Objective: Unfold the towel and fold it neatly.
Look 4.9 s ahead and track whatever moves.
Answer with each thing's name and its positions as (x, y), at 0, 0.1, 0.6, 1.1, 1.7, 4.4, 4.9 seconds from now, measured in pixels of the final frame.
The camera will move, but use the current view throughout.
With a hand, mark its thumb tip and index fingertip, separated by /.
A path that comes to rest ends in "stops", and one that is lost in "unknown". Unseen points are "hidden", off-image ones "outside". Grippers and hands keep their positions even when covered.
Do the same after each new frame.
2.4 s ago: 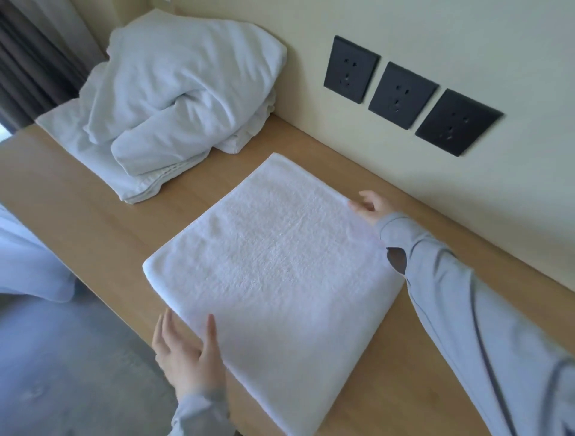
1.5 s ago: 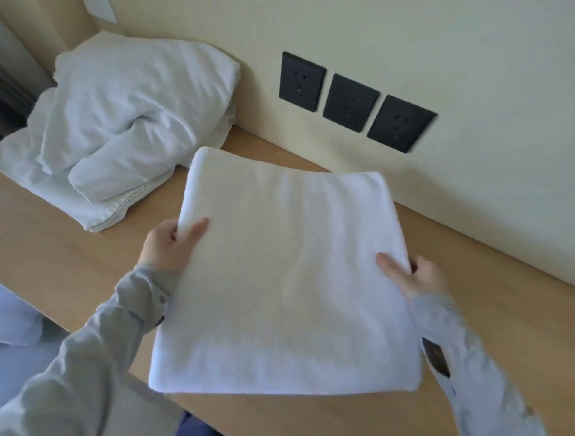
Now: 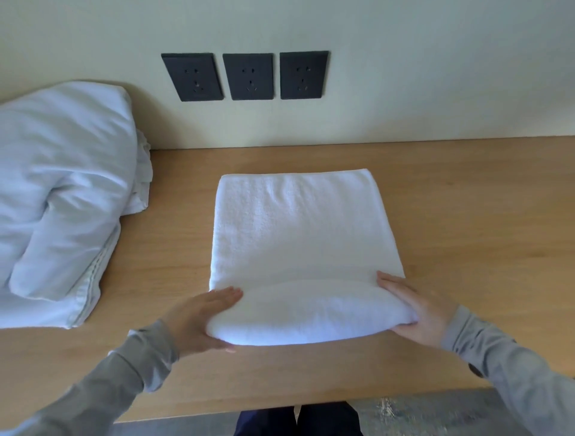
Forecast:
white towel: (305, 256) (305, 249) (303, 201) (297, 204) (302, 193) hidden outside
left hand: (236, 349)/(244, 283) (230, 326)/(241, 279) (222, 162)/(215, 186) (222, 159)/(219, 183) (296, 182)/(288, 170) unknown
right hand: (387, 327)/(378, 279) (389, 304)/(383, 265) (379, 160)/(388, 152) (357, 152)/(366, 159) (327, 153)/(328, 143) unknown

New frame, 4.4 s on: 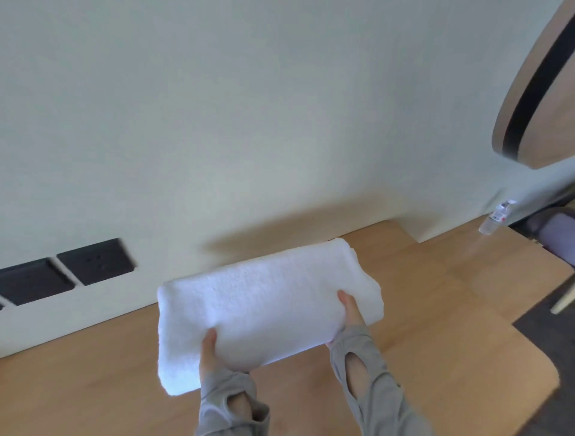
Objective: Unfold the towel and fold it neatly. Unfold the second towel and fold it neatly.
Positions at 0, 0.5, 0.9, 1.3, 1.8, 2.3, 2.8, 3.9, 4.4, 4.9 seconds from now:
white towel: hidden (379, 216) (375, 256) (377, 245) stops

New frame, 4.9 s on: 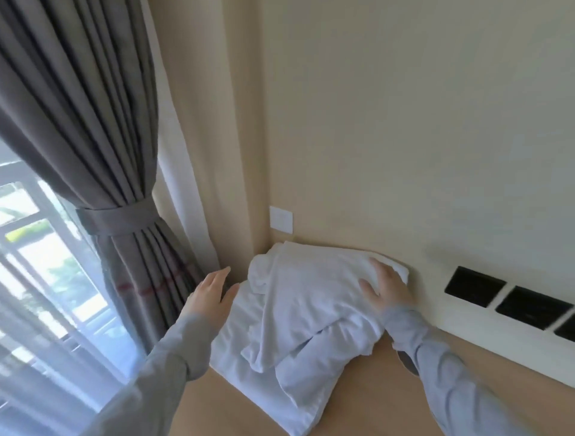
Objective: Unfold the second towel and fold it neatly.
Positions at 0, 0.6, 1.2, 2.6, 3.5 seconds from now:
white towel: (319, 310) (316, 312) (320, 306) outside outside
left hand: (235, 282)/(226, 264) (276, 279)/(273, 286) (287, 282)/(280, 284) outside outside
right hand: (360, 279)/(370, 258) (374, 309)/(383, 316) (372, 286)/(381, 291) outside outside

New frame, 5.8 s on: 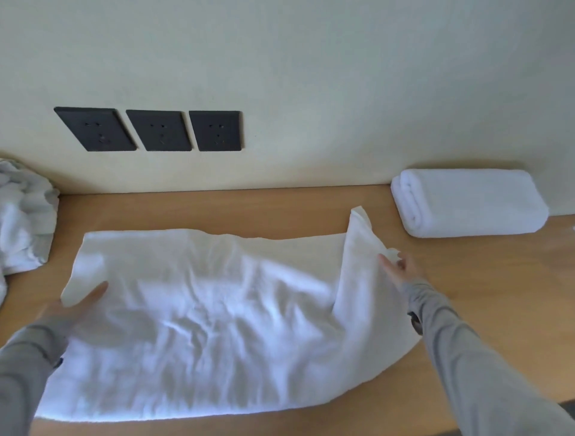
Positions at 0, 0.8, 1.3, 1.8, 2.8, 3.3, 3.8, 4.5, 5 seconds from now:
white towel: (229, 319) (249, 313) (266, 311) (235, 302) (158, 306) (148, 320) (149, 327) (155, 319) (170, 317)
right hand: (378, 257)/(395, 261) (412, 258)/(430, 261) (269, 268)/(278, 243) (144, 261)/(155, 254) (79, 256)/(67, 253) (79, 238)/(68, 228) (74, 240)/(52, 229) (117, 206)/(101, 200) (124, 208)/(115, 202)

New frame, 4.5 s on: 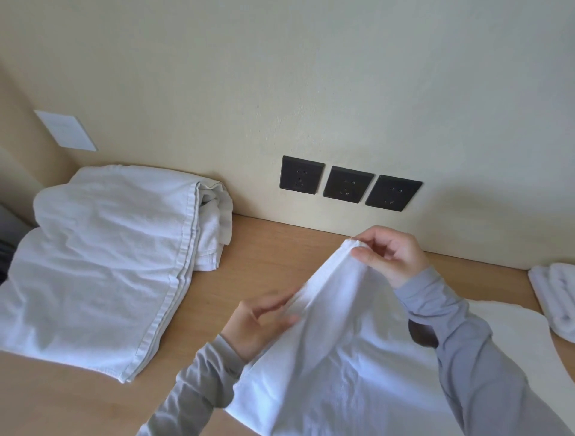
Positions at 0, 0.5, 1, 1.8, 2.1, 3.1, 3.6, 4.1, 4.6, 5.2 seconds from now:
white towel: (386, 364) (398, 365) (400, 367) (393, 324) (400, 296) outside outside outside outside (358, 349)
left hand: (298, 316)/(302, 286) (315, 336)/(306, 307) (348, 304)/(336, 278) (260, 311)/(245, 319) (298, 227)/(267, 232) unknown
right hand: (350, 251)/(352, 246) (361, 255)/(364, 251) (361, 259)/(359, 253) (434, 203)/(441, 201) (556, 164)/(567, 170) unknown

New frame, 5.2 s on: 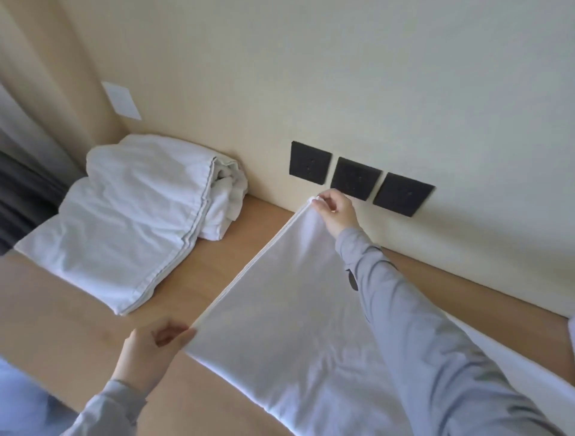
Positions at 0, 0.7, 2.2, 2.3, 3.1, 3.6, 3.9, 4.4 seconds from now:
white towel: (332, 346) (297, 354) (328, 366) stops
left hand: (193, 335)/(192, 337) (160, 343)/(154, 343) (195, 335)/(178, 317) (194, 336)/(179, 319) (259, 353)/(245, 322) (276, 359)/(254, 328) (328, 369)/(308, 333) (336, 372)/(317, 337)
right hand: (314, 201)/(317, 204) (227, 243)/(232, 231) (221, 271)/(227, 243) (194, 332)/(194, 299) (264, 371)/(268, 342) (455, 360)/(466, 335) (362, 368)/(364, 337) (479, 339)/(496, 322)

